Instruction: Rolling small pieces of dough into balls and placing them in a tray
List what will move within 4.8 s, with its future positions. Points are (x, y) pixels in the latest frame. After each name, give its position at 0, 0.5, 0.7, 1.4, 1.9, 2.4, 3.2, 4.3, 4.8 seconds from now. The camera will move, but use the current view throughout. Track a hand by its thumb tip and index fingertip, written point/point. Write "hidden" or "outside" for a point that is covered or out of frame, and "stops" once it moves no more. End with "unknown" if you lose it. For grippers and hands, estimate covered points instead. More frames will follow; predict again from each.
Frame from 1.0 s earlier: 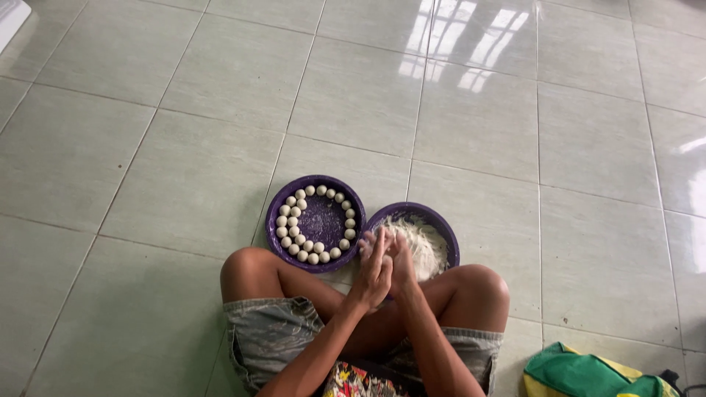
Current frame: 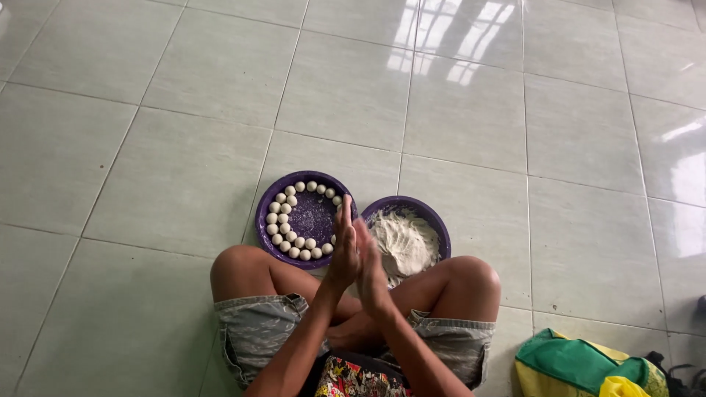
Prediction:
small white dough ball: hidden hidden hidden hidden hidden hidden hidden (338, 253) (326, 231)
left hand: (353, 234)/(352, 202) (376, 258)/(371, 221) (364, 242)/(366, 206) (372, 254)/(366, 219) (371, 246)/(366, 214) (365, 244)/(359, 211) (360, 244)/(359, 209) (317, 232)/(322, 196) (313, 231)/(317, 198)
right hand: (376, 241)/(365, 221) (390, 235)/(379, 215) (389, 236)/(376, 214) (385, 233)/(373, 216) (375, 236)/(366, 214) (381, 231)/(368, 209) (386, 224)/(376, 207) (349, 225)/(336, 207) (340, 228)/(324, 213)

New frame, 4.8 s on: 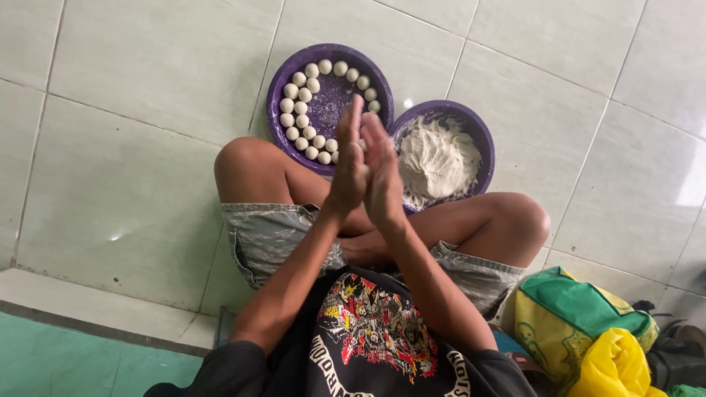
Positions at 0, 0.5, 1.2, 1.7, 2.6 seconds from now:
small white dough ball: (363, 146) (328, 117) (344, 144) stops
left hand: (350, 146)/(357, 97) (332, 118)/(338, 112) (337, 140)/(338, 134) (396, 209)/(412, 155) (397, 210)/(406, 153)
right hand: (384, 146)/(361, 119) (353, 141)/(348, 127) (358, 145)/(353, 134) (414, 177)/(421, 143) (411, 160)/(426, 157)

